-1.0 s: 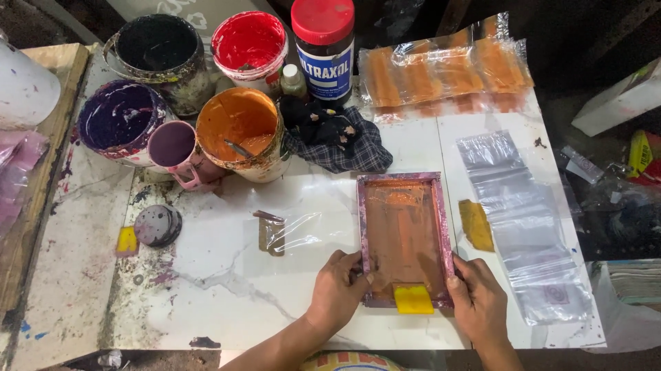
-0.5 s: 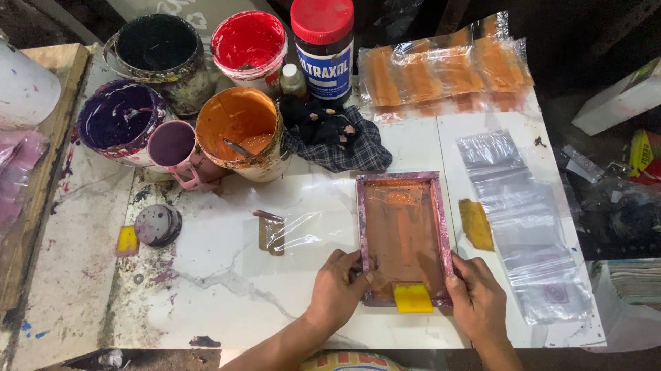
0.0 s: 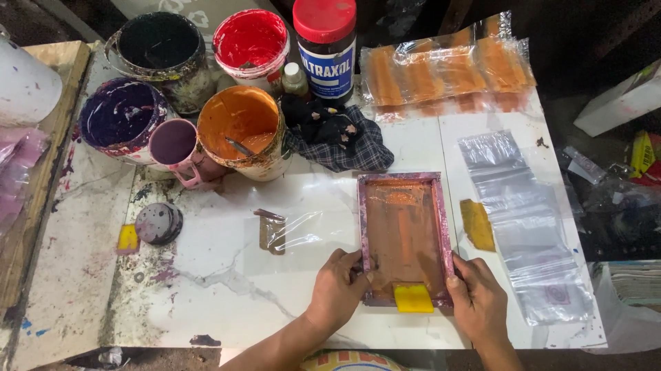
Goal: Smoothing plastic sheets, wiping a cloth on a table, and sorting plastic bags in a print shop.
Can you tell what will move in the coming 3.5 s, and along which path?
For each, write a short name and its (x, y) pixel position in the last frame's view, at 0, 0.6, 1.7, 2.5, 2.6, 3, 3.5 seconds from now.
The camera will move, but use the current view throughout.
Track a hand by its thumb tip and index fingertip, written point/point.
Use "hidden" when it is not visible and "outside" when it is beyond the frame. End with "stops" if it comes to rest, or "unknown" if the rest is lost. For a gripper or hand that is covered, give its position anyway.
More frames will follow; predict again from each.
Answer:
left hand: (367, 274)/(366, 259) (367, 275)/(367, 265) (367, 273)/(368, 265) (365, 274)/(364, 258) (366, 273)/(365, 262) (365, 273)/(365, 265) (360, 277)/(362, 241)
right hand: (452, 277)/(453, 255) (451, 277)/(452, 255) (449, 276)/(451, 253) (446, 278)/(449, 252) (446, 277)/(449, 252) (448, 270)/(448, 251) (448, 275)/(443, 246)

